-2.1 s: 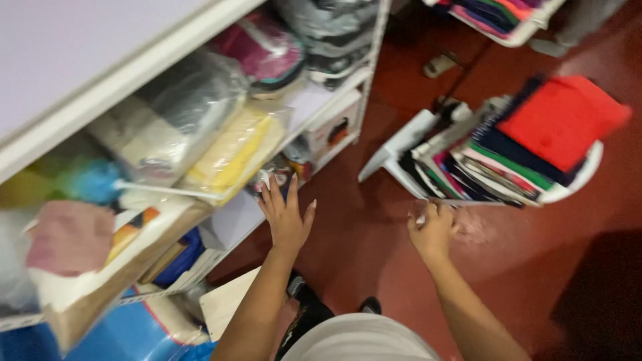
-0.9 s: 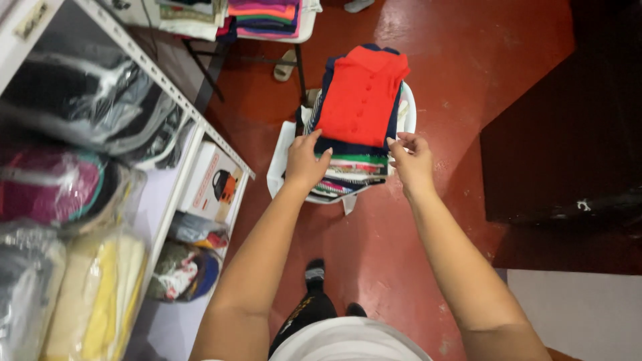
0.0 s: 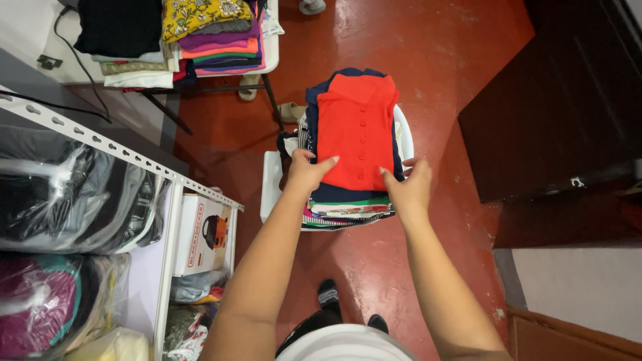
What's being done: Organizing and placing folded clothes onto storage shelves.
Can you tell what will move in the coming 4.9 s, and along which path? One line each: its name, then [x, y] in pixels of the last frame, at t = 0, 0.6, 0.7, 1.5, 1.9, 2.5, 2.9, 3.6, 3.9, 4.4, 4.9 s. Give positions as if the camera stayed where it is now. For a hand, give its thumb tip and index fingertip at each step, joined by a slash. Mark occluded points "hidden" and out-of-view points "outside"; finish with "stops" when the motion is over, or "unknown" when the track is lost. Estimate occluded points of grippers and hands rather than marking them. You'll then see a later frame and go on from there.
red buttoned shirt: [356, 130] [351, 131] [353, 127] [352, 164] [315, 225] outside outside outside hidden hidden hidden
left hand: [335, 160]/[308, 156] [329, 146]/[333, 142] [328, 142]/[334, 141] [319, 179]/[322, 157] [299, 251]/[289, 220] outside outside unknown
right hand: [383, 170]/[411, 164] [387, 160]/[389, 168] [385, 157]/[388, 165] [382, 145]/[361, 139] [334, 186]/[314, 183] [173, 355]/outside outside outside outside outside outside

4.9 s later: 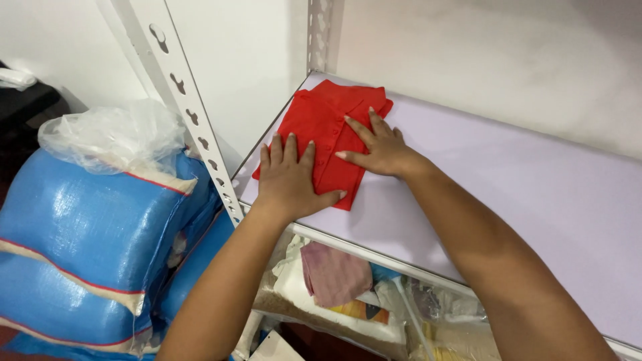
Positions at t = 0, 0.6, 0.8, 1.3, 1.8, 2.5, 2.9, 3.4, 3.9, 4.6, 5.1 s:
red buttoned shirt: [325, 130] [328, 134] [326, 147] stops
left hand: [338, 198]/[308, 143] [339, 201]/[311, 147] [339, 190]/[314, 127] [516, 354]/[544, 350] outside outside outside outside outside outside outside
right hand: [339, 157]/[347, 116] [344, 163]/[364, 109] [381, 188]/[402, 128] outside outside outside outside outside outside outside outside

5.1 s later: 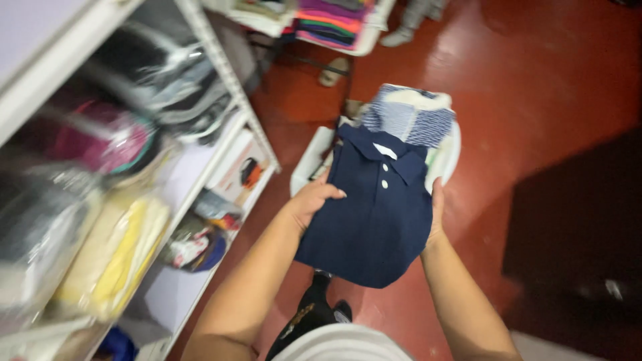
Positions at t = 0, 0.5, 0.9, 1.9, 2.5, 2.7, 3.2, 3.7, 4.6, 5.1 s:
navy polo shirt: [369, 208] [238, 211] [10, 270] outside outside outside outside outside outside hidden
left hand: [339, 196]/[348, 164] [190, 253]/[205, 221] outside/[73, 335] outside outside outside outside outside [83, 301]/[45, 260] [290, 250]/[290, 207]
right hand: [439, 176]/[400, 169] [263, 182]/[250, 178] outside outside outside outside outside outside [218, 177]/[213, 169] [387, 192]/[387, 187]

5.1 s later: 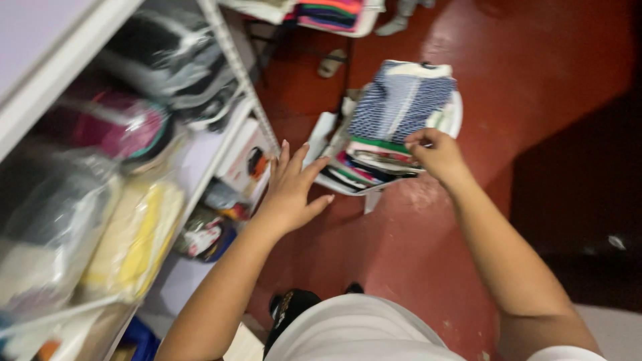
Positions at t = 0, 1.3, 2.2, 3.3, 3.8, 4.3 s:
blue and white patterned shirt: [403, 103] [424, 103] [420, 98] [418, 95] [402, 110] [378, 132]
left hand: [328, 201]/[327, 159] [383, 129]/[379, 131] [387, 129]/[393, 125] [385, 120]/[393, 112] [371, 138]/[374, 133] [346, 162]/[352, 160]
right hand: [410, 147]/[408, 142] [435, 149]/[448, 160] [434, 147]/[444, 157] [424, 147]/[435, 147] [426, 141]/[412, 139] [436, 119]/[409, 113]

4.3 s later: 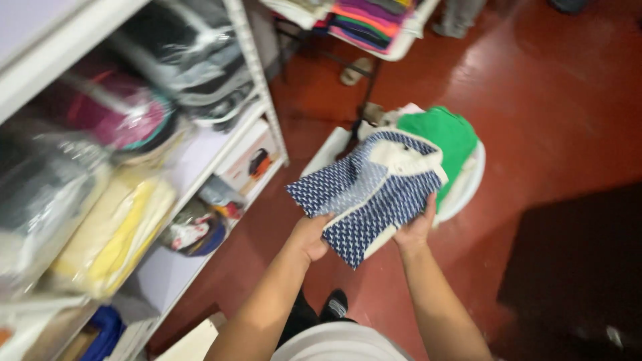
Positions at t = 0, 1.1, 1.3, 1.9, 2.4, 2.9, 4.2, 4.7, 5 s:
blue and white patterned shirt: [369, 193] outside outside outside outside outside outside stops
green shirt: [443, 140] [443, 140] [443, 140] [443, 140] [443, 140] [443, 140] [443, 140] [443, 140] [415, 172]
left hand: [332, 213]/[339, 211] outside outside outside outside outside [248, 213]/[257, 185] [354, 225]/[359, 203] [372, 197]/[366, 174]
right hand: [434, 192]/[409, 175] outside outside outside outside outside [394, 209]/[405, 198] [431, 215]/[440, 219] [421, 215]/[438, 222]

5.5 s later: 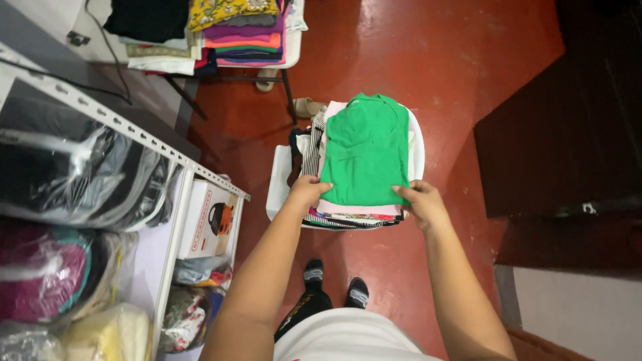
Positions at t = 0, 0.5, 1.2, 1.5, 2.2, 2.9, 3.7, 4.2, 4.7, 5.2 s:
green shirt: [366, 150] [366, 155] [356, 178] [336, 192] [91, 294] outside outside outside outside outside
left hand: [330, 185]/[324, 183] [330, 164]/[346, 170] [327, 203]/[330, 167] [294, 193]/[290, 168] [44, 338]/outside outside outside outside outside outside
right hand: [397, 188]/[404, 188] [396, 197]/[391, 187] [386, 176]/[374, 174] [363, 184]/[353, 165] [140, 231]/[99, 215] outside outside outside outside outside

